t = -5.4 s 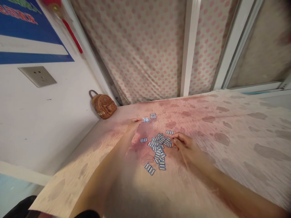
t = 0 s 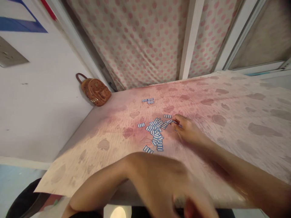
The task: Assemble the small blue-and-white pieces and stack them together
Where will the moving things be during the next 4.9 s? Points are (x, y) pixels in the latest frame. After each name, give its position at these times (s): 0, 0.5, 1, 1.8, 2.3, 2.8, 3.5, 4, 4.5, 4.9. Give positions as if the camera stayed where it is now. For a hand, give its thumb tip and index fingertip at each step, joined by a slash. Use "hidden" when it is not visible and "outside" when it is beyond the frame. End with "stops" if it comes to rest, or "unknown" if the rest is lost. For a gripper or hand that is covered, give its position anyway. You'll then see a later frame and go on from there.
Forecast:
bunch of blue-and-white striped pieces: (170, 122) (175, 117) (169, 121) (165, 125) (167, 125) stops
left hand: outside (158, 137)/(159, 134) (162, 130)/(159, 132) (161, 124)/(159, 127) (167, 130)/(163, 128) (166, 127)/(163, 128) (169, 126)/(166, 125) (168, 126)/(166, 128) (166, 127)/(164, 122) (165, 126)/(165, 122)
right hand: (174, 124)/(171, 124) (180, 121)/(177, 126) (175, 121)/(171, 123) (170, 126)/(172, 129) (171, 123)/(175, 127) (172, 124)/(176, 128) (171, 124)/(175, 128) (172, 125)/(173, 128) (168, 130)/(162, 123) (169, 129)/(163, 122)

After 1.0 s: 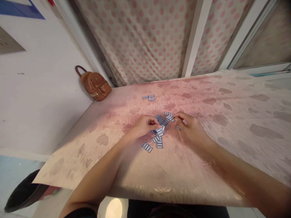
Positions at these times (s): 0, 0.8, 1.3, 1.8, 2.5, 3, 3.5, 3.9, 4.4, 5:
bunch of blue-and-white striped pieces: (170, 118) (166, 123) stops
left hand: (163, 127)/(159, 129) (161, 121)/(160, 124) (168, 127)/(164, 126) (167, 124)/(164, 125) (171, 124)/(167, 122) (169, 123)/(167, 125) (167, 124)/(165, 119) (166, 124)/(166, 119) (167, 122)/(166, 120) (167, 121)/(166, 122)
right hand: (177, 118)/(173, 121) (172, 123)/(173, 127) (172, 121)/(177, 125) (173, 121)/(178, 126) (172, 121)/(176, 126) (173, 123)/(174, 126) (169, 127)/(163, 120) (170, 126)/(165, 119) (171, 122)/(172, 126) (170, 123)/(172, 127)

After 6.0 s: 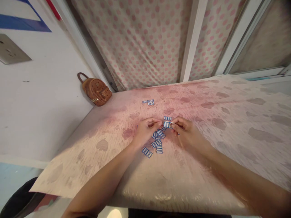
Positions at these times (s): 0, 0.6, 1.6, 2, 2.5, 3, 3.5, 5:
left hand: (162, 124)/(162, 124) (155, 130)/(152, 124) (144, 121)/(144, 124) (150, 124)/(149, 123) (147, 128)/(147, 128) (153, 129)/(151, 127) (159, 129)/(156, 128) (149, 129)/(150, 129)

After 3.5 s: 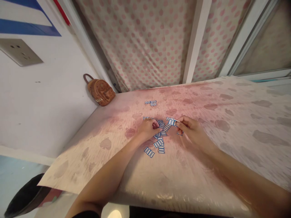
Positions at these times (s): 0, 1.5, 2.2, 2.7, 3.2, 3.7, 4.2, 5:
bunch of blue-and-white striped pieces: (172, 122) (173, 122) (172, 122) (172, 122) (170, 125) (182, 115) (179, 116) (168, 130)
blue-and-white striped piece: hidden (152, 131) (154, 128) (157, 129) (159, 130) hidden hidden hidden
left hand: (161, 130)/(159, 129) (152, 130)/(152, 129) (155, 126)/(153, 129) (157, 126)/(159, 128) (160, 127)/(158, 130) (160, 120)/(160, 120) (155, 136)/(153, 133) (167, 132)/(164, 133)
right hand: (176, 122)/(177, 127) (177, 122)/(178, 127) (176, 122)/(178, 126) (175, 122)/(177, 127) (174, 123)/(175, 128) (185, 114)/(186, 120) (182, 117)/(184, 122) (170, 129)/(172, 134)

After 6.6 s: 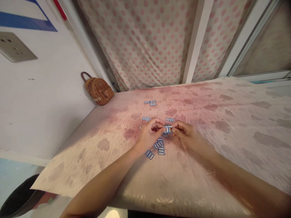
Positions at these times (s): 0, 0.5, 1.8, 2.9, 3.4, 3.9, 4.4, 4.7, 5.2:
bunch of blue-and-white striped pieces: (168, 129) (169, 129) (169, 128) (172, 123) (170, 125) (171, 127) (170, 127) (170, 127) (174, 123)
left hand: (166, 129)/(164, 125) (167, 128)/(165, 130) (169, 133)/(172, 125) (143, 116)/(143, 115) (165, 124)/(164, 124) (168, 126)/(168, 126) (168, 126)/(167, 127) (165, 125)/(165, 126) (145, 125)/(145, 124)
right hand: (171, 128)/(173, 132) (170, 133)/(166, 127) (172, 128)/(175, 134) (176, 125)/(177, 130) (175, 127)/(175, 132) (174, 127)/(176, 134) (173, 127)/(176, 126) (173, 126)/(174, 131) (178, 123)/(177, 127)

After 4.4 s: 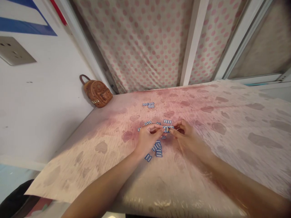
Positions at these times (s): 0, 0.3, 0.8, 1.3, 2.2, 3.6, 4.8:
bunch of blue-and-white striped pieces: (167, 129) (167, 129) (171, 124) (170, 124) (169, 127) (169, 130) (167, 129)
blue-and-white striped piece: (140, 130) (140, 128) (140, 126) (140, 124) (157, 125) hidden hidden
left hand: (165, 128)/(164, 129) (162, 127)/(162, 127) (143, 127)/(143, 126) (142, 125)/(140, 127) (160, 129)/(155, 129) (167, 131)/(163, 133) (165, 129)/(163, 130)
right hand: (170, 129)/(173, 128) (170, 128)/(171, 133) (174, 125)/(174, 129) (174, 124)/(175, 129) (171, 128)/(171, 131) (169, 129)/(170, 133) (168, 133)/(163, 125)

